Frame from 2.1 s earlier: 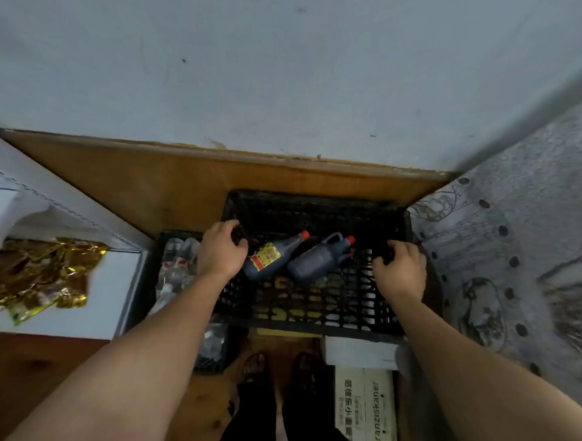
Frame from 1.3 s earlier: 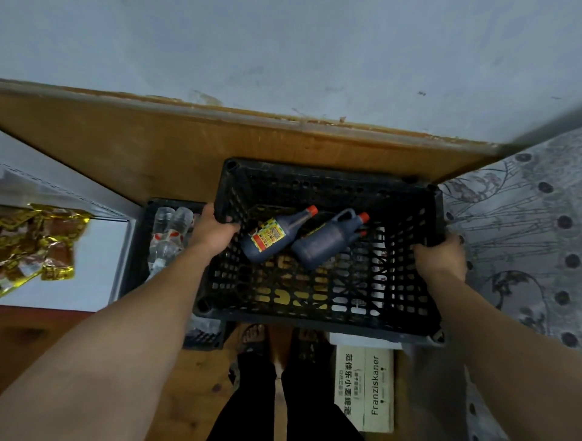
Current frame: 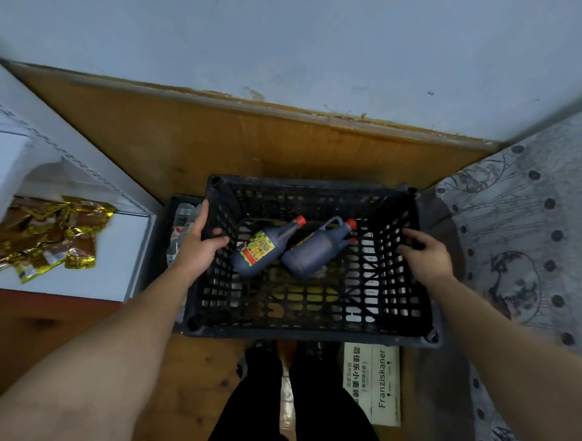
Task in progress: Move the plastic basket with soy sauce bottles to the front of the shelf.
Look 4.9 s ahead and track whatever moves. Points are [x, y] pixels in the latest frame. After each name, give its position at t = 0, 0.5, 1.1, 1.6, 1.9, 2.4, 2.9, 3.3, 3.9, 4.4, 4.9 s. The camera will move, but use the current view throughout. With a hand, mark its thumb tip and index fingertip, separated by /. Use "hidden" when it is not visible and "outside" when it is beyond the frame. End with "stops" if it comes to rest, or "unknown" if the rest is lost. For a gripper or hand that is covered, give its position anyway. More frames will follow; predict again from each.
black plastic basket: [314, 262] [274, 336] outside outside outside outside hidden hidden hidden hidden hidden
large red-capped soy sauce bottle: [265, 248] [217, 321] outside outside outside outside outside hidden hidden hidden hidden
large red-capped soy sauce bottle: [316, 249] [277, 303] outside outside outside outside outside hidden hidden hidden hidden
left hand: [229, 237]/[208, 200] [163, 343]/[128, 303] outside outside outside unknown
right hand: [399, 244]/[401, 228] [363, 281]/[362, 263] [239, 404]/[232, 378] outside outside unknown

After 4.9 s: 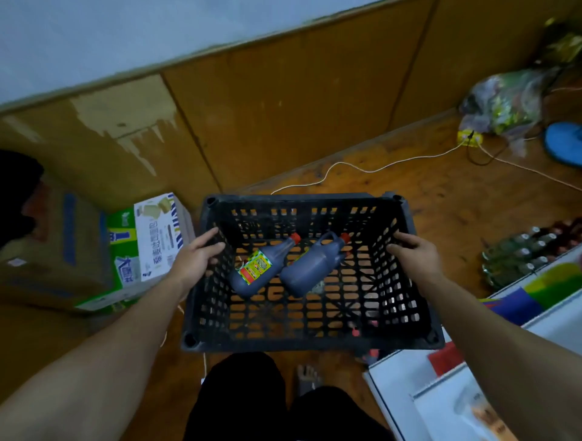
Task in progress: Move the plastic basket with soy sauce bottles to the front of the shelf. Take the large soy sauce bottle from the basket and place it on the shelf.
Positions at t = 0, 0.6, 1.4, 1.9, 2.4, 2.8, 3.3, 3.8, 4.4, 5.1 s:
black plastic basket: [309, 273] [353, 182] [446, 190] [461, 212] [435, 236] [433, 253] [428, 270] [431, 285] [434, 284] [418, 291]
large red-capped soy sauce bottle: [260, 266] [331, 169] [441, 166] [476, 177] [484, 213] [483, 240] [471, 261] [470, 275] [470, 275] [457, 285]
large red-capped soy sauce bottle: [312, 266] [369, 179] [472, 179] [483, 193] [450, 229] [444, 248] [433, 265] [433, 276] [432, 277] [414, 286]
left hand: [221, 241]/[218, 225] [306, 113]/[308, 107] [454, 110]/[457, 114] [510, 142]/[514, 148] [502, 193]/[508, 199] [499, 223]/[505, 229] [490, 247]/[494, 254] [489, 263]/[493, 268] [483, 263]/[495, 268] [444, 276]/[470, 291]
right hand: [388, 241]/[395, 231] [424, 167]/[434, 167] [532, 201]/[532, 209] [521, 234]/[516, 244] [466, 263]/[461, 273] [446, 275]/[441, 286] [434, 288]/[427, 298] [428, 300]/[422, 309] [430, 294]/[427, 302] [429, 285]/[402, 283]

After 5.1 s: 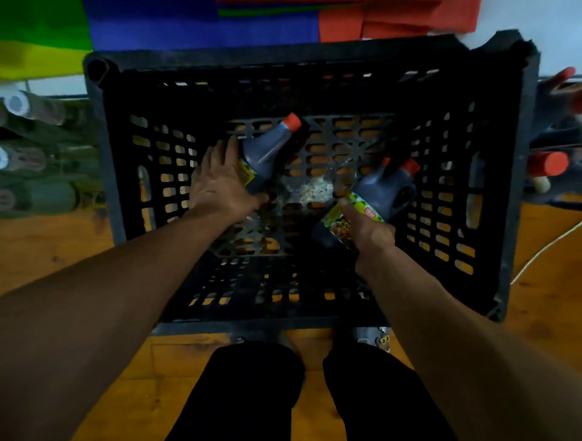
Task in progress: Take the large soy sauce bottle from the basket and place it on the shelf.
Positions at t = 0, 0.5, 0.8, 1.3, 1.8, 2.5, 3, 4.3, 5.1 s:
large red-capped soy sauce bottle: [256, 159] [254, 165] [246, 178] hidden hidden hidden hidden hidden hidden
large red-capped soy sauce bottle: [364, 207] [362, 207] [380, 203] hidden hidden hidden hidden hidden hidden
left hand: [268, 194]/[230, 131] [273, 194]/[233, 149] [280, 206]/[222, 143] unknown
right hand: [335, 193]/[367, 222] [331, 201]/[352, 217] [336, 213]/[370, 205] unknown

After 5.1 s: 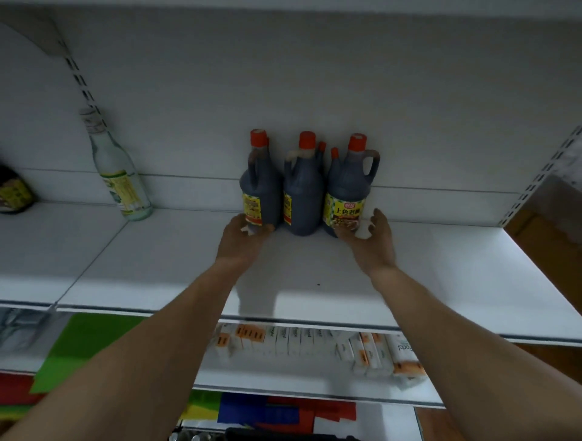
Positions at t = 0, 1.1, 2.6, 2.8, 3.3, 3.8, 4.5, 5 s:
left hand: [271, 225]/[251, 214] outside outside outside outside outside outside [447, 394]/[422, 398]
right hand: [336, 226]/[376, 208] [411, 427]/[413, 390] outside outside outside outside outside [538, 397]/outside

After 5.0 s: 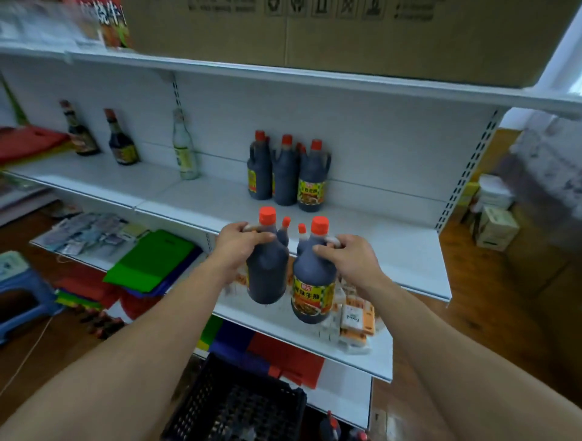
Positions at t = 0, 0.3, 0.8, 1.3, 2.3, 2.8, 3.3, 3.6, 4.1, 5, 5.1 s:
large red-capped soy sauce bottle: [267, 259] [272, 216] [266, 202] [266, 198] [263, 185] [261, 186] [245, 180] stops
large red-capped soy sauce bottle: [314, 275] [323, 218] [327, 204] [325, 203] [340, 183] stops
left hand: [276, 235]/[265, 234] [279, 191]/[270, 187] [270, 182]/[264, 180] [266, 189]/[259, 188] [263, 173]/[259, 177] [264, 197]/[251, 179] [242, 191]/[233, 175] [242, 188]/[235, 177] [236, 200]/[234, 200] [311, 349]/[306, 349] [320, 371]/[314, 371]
right hand: [315, 245]/[330, 257] [324, 189]/[340, 197] [330, 182]/[335, 192] [320, 196]/[341, 192] [334, 175]/[353, 175] [314, 198]/[326, 194] [247, 201]/[255, 186] [248, 201]/[254, 186] [259, 192]/[265, 188] [325, 283]/[323, 279] [334, 310]/[332, 306]

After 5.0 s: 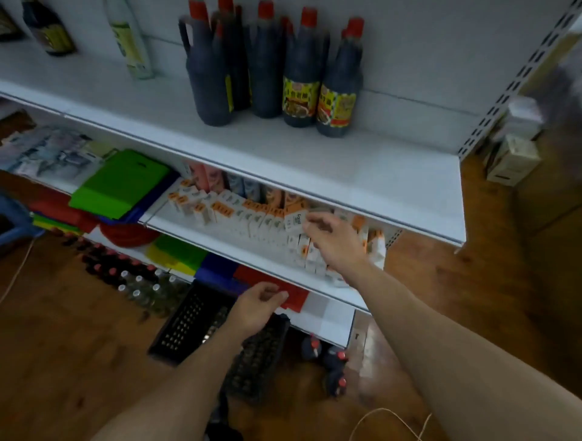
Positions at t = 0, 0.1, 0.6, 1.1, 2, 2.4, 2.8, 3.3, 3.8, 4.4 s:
large red-capped soy sauce bottle: [311, 348] [311, 348] [311, 348] [311, 348] [318, 357] [320, 368] [309, 352] [269, 303] [216, 177] [237, 101]
large red-capped soy sauce bottle: [336, 383] [336, 383] [336, 383] [336, 383] [340, 382] [342, 381] [351, 371] [339, 331] [283, 191] [295, 93]
left hand: [286, 295]/[281, 293] [296, 317]/[289, 316] [307, 369]/[301, 370] [324, 375]/[317, 375] [324, 359]/[319, 360] [321, 373]/[316, 376] [313, 353]/[302, 362] [276, 278]/[254, 288] [222, 137]/[208, 141] [243, 63]/[230, 73]
right hand: [306, 221]/[304, 216] [316, 254]/[315, 249] [336, 329]/[336, 324] [340, 380]/[341, 381] [338, 389]/[338, 395] [342, 386]/[341, 397] [347, 359]/[351, 375] [326, 284]/[356, 300] [286, 142]/[299, 158] [296, 67]/[297, 73]

